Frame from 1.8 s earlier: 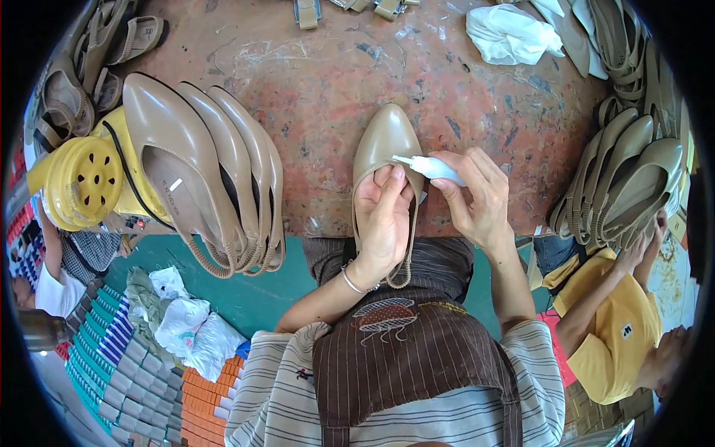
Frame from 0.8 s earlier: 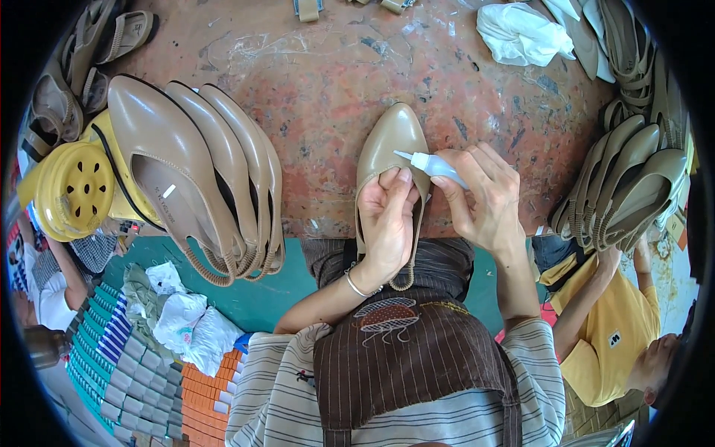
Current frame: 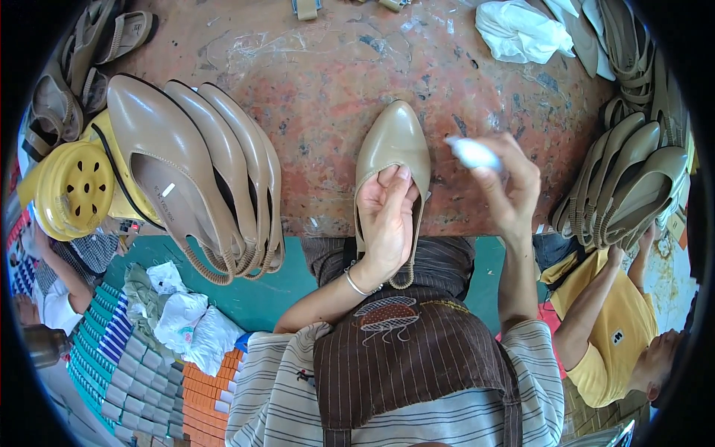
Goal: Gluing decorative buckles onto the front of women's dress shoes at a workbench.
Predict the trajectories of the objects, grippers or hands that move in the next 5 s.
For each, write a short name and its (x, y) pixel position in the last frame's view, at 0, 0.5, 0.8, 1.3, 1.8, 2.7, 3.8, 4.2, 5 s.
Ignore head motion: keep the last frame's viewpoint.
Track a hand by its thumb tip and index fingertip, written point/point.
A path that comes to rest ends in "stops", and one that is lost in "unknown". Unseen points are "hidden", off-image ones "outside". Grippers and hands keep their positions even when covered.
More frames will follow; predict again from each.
small white glue bottle: (475, 154) (518, 124) (518, 124) (518, 124) (518, 124) (518, 124) (518, 124) (518, 124) (522, 135)
tan slingback shoe: (393, 169) (392, 171) (398, 169) (394, 169) (392, 169) (392, 172) (397, 209) hidden hidden
tan slingback shoe: (168, 171) (168, 171) (168, 171) (168, 171) (168, 171) (168, 171) (168, 171) (168, 171) (292, 170)
tan rhinestone bow buckle: hidden outside outside outside (408, 11) (410, 127) (390, 186) hidden hidden
left hand: (400, 174)/(403, 171) (401, 176)/(402, 173) (408, 171)/(406, 173) (404, 174)/(407, 171) (402, 175)/(407, 172) (384, 170)/(402, 164) (385, 184)/(406, 168) unknown
right hand: (470, 167)/(468, 142) (522, 179)/(548, 176) (386, 5)/outside (385, 39)/(403, 7) (413, 16)/(423, 4) (422, 150)/(431, 116) (465, 157)/(468, 136) (396, 186)/(394, 175) (497, 122)/(510, 116)

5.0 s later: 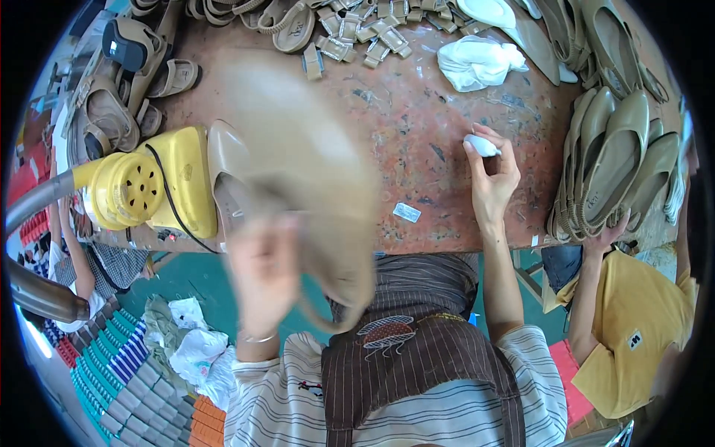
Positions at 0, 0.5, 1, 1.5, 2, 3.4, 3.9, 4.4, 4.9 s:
small white glue bottle: (481, 145) (421, 187) (403, 178) (400, 179) (400, 178) (476, 142) stops
tan slingback shoe: (296, 184) (374, 198) (375, 191) (377, 191) (377, 192) (383, 193) (382, 196) (381, 210) (41, 145)
tan rhinestone bow buckle: hidden (389, 46) (389, 46) (389, 46) (389, 46) (393, 40) (369, 171) (359, 189) hidden
left hand: (288, 223)/(288, 230) (388, 235)/(376, 205) (381, 192)/(383, 177) (383, 194)/(382, 188) (383, 194)/(381, 186) (389, 192)/(386, 190) (385, 192)/(387, 175) (368, 190)/(384, 181) unknown
right hand: (467, 142)/(478, 134) (417, 199)/(421, 175) (408, 190)/(412, 170) (407, 190)/(413, 174) (407, 189)/(414, 179) (403, 61)/(413, 47) (396, 185)/(390, 158) (420, 175)/(417, 148) (259, 223)/(276, 162)

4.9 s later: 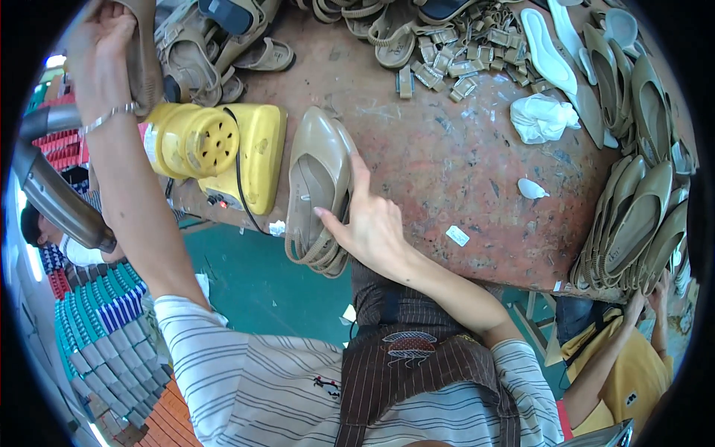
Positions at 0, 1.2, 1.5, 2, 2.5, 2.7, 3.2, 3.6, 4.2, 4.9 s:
small white glue bottle: (532, 189) (522, 196) (467, 208) (459, 204) (458, 204) (457, 204) (470, 207) (531, 184) stops
tan slingback shoe: (315, 179) (425, 222) (428, 213) stops
tan rhinestone bow buckle: (463, 87) (463, 87) (463, 87) (463, 87) (463, 87) (463, 87) (463, 87) (463, 87) (472, 90) (434, 193)
right hand: (331, 208)/(364, 158) (505, 200)/(513, 188) (459, 224)/(467, 203) (460, 218)/(466, 203) (459, 218)/(465, 203) (459, 219)/(465, 203) (468, 218)/(474, 206) (526, 193)/(542, 177) (464, 92)/(489, 91) (450, 211)/(452, 186)

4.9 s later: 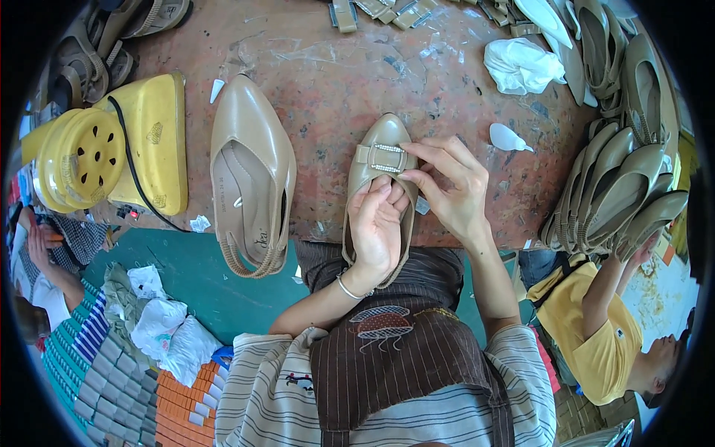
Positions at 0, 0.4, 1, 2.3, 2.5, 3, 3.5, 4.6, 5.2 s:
small white glue bottle: (508, 139) (508, 139) (508, 139) (504, 136) (500, 147) (443, 171) (442, 170) (499, 153) (513, 150)
tan slingback shoe: (381, 182) (379, 183) (69, 65) (104, 5) stops
tan slingback shoe: (251, 170) (251, 170) (251, 170) (386, 176) stops
left hand: (378, 187)/(389, 170) (380, 161)/(396, 155) unknown
right hand: (406, 176)/(409, 147) (407, 177)/(407, 148) (299, 194)/(327, 143) (487, 137)/(509, 124) (484, 140)/(494, 131) (434, 182)/(445, 163) (435, 180)/(448, 169) (484, 161)/(490, 145) (460, 111)/(448, 74)

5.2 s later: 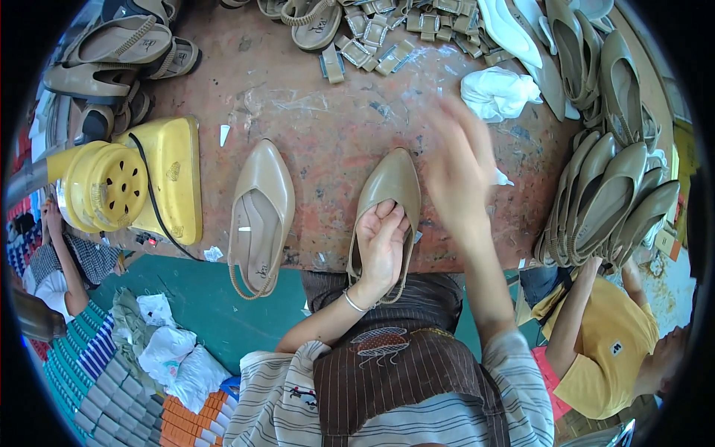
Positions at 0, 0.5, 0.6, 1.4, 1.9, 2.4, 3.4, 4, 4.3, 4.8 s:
tan slingback shoe: (388, 207) (394, 206) (394, 206) (391, 207) (393, 210) (410, 223) hidden hidden hidden hidden
tan slingback shoe: hidden hidden hidden hidden hidden hidden hidden outside hidden (196, 127)
tan rhinestone bow buckle: (394, 58) (432, 147) (419, 175) (398, 183) (400, 184) (402, 203) hidden hidden hidden hidden
left hand: (398, 209)/(395, 205) (392, 211)/(396, 203) (393, 206)/(400, 197) (392, 199)/(404, 192) (395, 200)/(406, 191) (400, 205)/(411, 198) unknown
right hand: (444, 145)/(430, 113) (439, 154)/(437, 146) (435, 176)/(431, 166) (410, 182)/(413, 177) (414, 181)/(415, 179) (457, 192)/(463, 186) (357, 219)/(355, 214) (355, 224)/(353, 218) (354, 225)/(352, 221) (362, 231)/(366, 150)

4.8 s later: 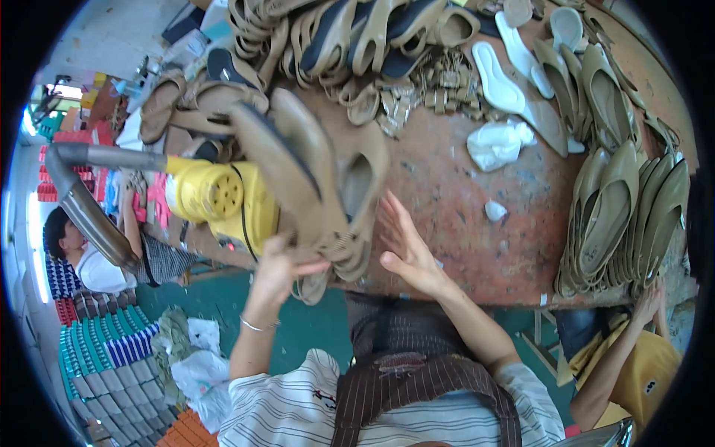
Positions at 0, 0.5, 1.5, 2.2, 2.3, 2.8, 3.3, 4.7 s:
small white glue bottle: (495, 211) (495, 211) (495, 211) (495, 211) (495, 211) (495, 211) (493, 212) (451, 230)
tan slingback shoe: (318, 244) (316, 243) (287, 229) stops
tan slingback shoe: (279, 173) (377, 222) (419, 241) (448, 250) (438, 249) (425, 254) (426, 242) (428, 244)
tan slingback shoe: (311, 151) (352, 188) (398, 223) (382, 234) (384, 235) (378, 247) stops
nested tan slingback shoes: (360, 190) (355, 195) (346, 204) (330, 220) stops
left hand: (298, 248)/(307, 228) (320, 283)/(313, 257) (362, 251)/(353, 249) (398, 282)/(393, 269) (398, 291)/(394, 285) (422, 296)/(418, 273) (431, 248)/(430, 241) (438, 253)/(440, 241)
right hand: (380, 250)/(393, 200) (381, 273)/(385, 238) (431, 265)/(439, 252) (471, 264)/(474, 249) (463, 260)/(463, 249) (503, 248)/(513, 238) (491, 219)/(500, 206) (460, 248)/(463, 234)

